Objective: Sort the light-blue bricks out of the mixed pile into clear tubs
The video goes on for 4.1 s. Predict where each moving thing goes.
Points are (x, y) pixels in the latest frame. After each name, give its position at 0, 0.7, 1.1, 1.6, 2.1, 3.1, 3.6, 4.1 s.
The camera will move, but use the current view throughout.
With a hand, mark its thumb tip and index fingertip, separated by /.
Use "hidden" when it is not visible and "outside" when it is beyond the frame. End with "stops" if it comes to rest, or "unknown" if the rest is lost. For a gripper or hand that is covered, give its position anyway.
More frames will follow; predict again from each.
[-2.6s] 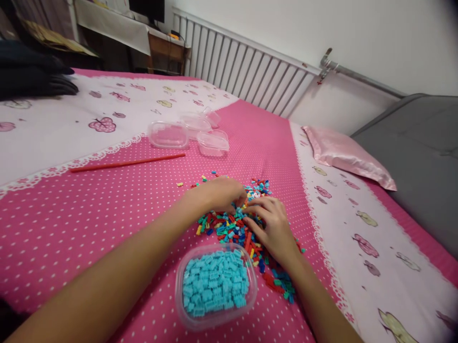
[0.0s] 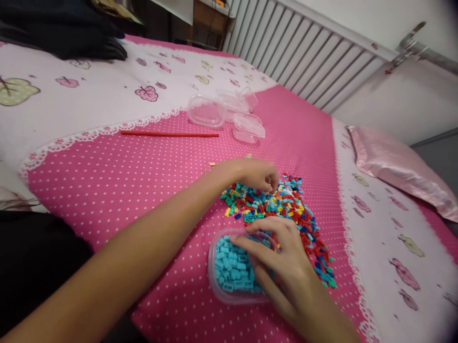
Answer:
left hand: (267, 189)/(272, 193) (262, 194)/(269, 193) (267, 199)/(276, 196) (262, 197)/(280, 193) (261, 192)/(277, 190) (257, 200)/(271, 191) stops
right hand: (257, 256)/(233, 242) (286, 202)/(280, 194) (291, 202)/(287, 193) (285, 206)/(276, 203) (290, 207)/(283, 205) (257, 240)/(251, 240) stops

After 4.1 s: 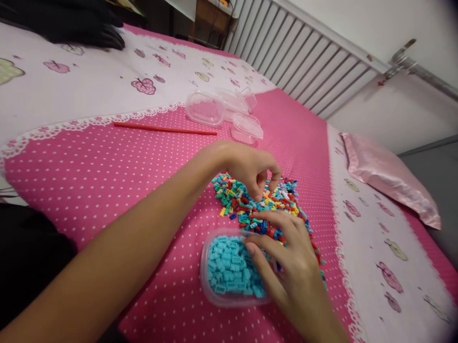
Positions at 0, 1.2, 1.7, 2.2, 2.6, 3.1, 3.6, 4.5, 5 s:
left hand: (256, 202)/(268, 194) (262, 208)/(273, 204) (258, 202)/(269, 199) (274, 236)/(292, 233) (281, 213)/(281, 201) (265, 189)/(269, 187) (246, 205)/(248, 208) (275, 239)/(290, 222) (271, 218)/(282, 193)
right hand: (251, 243)/(242, 242) (255, 235)/(250, 237) (267, 240)/(261, 243) (279, 229)/(299, 227) (268, 239)/(281, 235) (267, 251)/(254, 260) (256, 264)/(251, 275) (276, 238)/(277, 238) (251, 281)/(253, 274)

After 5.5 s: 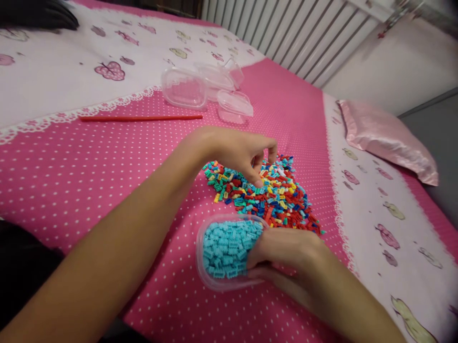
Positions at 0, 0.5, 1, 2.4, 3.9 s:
left hand: (258, 188)/(270, 166) (248, 202)/(253, 199) (244, 197)/(249, 205) (269, 203)/(271, 192) (244, 179)/(253, 171)
right hand: (255, 264)/(255, 279) (263, 264)/(262, 280) (264, 267)/(261, 282) (268, 222)/(268, 219) (255, 243)/(236, 244)

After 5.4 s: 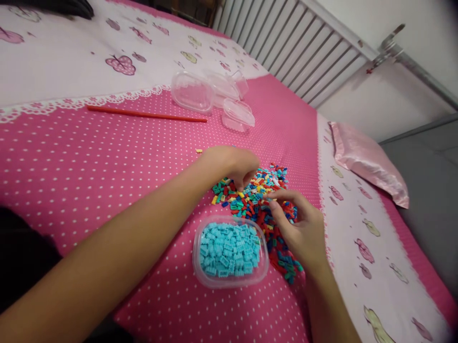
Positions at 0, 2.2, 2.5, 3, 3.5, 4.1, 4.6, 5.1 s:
clear tub of light-blue bricks: (230, 252) (230, 252) (230, 252) (230, 252) (230, 252) (230, 252) (234, 239) (236, 236)
right hand: (271, 203)/(267, 201) (260, 241)/(255, 243) (254, 251)/(262, 258) (259, 227)/(263, 231) (243, 239)/(235, 238) (306, 219)/(289, 202) (313, 221)/(299, 210) (280, 224)/(276, 222)

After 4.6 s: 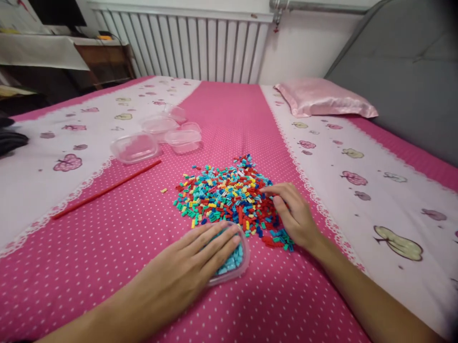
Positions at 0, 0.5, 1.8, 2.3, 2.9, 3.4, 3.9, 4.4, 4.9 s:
clear tub of light-blue bricks: (215, 255) (214, 253) (213, 255) (208, 261) (203, 263) (215, 268) (211, 265) (212, 266) (213, 271)
small light-blue brick: hidden hidden hidden hidden hidden hidden hidden (254, 236) (217, 245)
left hand: (209, 264)/(242, 244) (206, 285)/(228, 241) (201, 275)/(206, 231) (202, 284)/(205, 235) (203, 286)/(203, 233) (209, 292)/(215, 235) (197, 285)/(198, 252) (199, 286)/(202, 255) (207, 295)/(207, 258)
right hand: (273, 198)/(261, 194) (260, 213)/(256, 213) (257, 216)/(255, 215) (260, 210)/(258, 207) (215, 244)/(215, 246) (227, 232)/(219, 231) (250, 238)/(254, 235) (252, 236)/(250, 236) (218, 248)/(219, 248)

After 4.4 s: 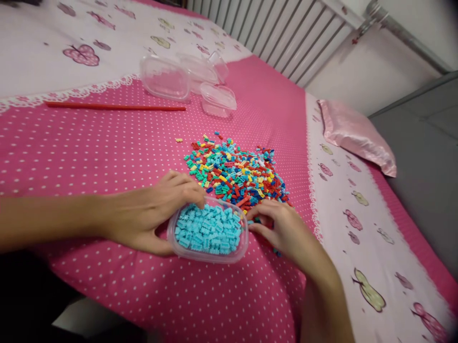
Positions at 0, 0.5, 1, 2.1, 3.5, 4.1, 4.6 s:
small light-blue brick: (250, 223) (222, 213) hidden hidden hidden hidden hidden
left hand: (183, 243)/(202, 216) (193, 255)/(208, 220) (192, 255)/(210, 218) (193, 251)/(217, 212) stops
right hand: (249, 222)/(247, 221) (222, 216)/(224, 217) (226, 216)/(216, 214) (243, 192)/(242, 190) (240, 215)/(235, 221) (258, 191)/(255, 181) (261, 187)/(260, 187)

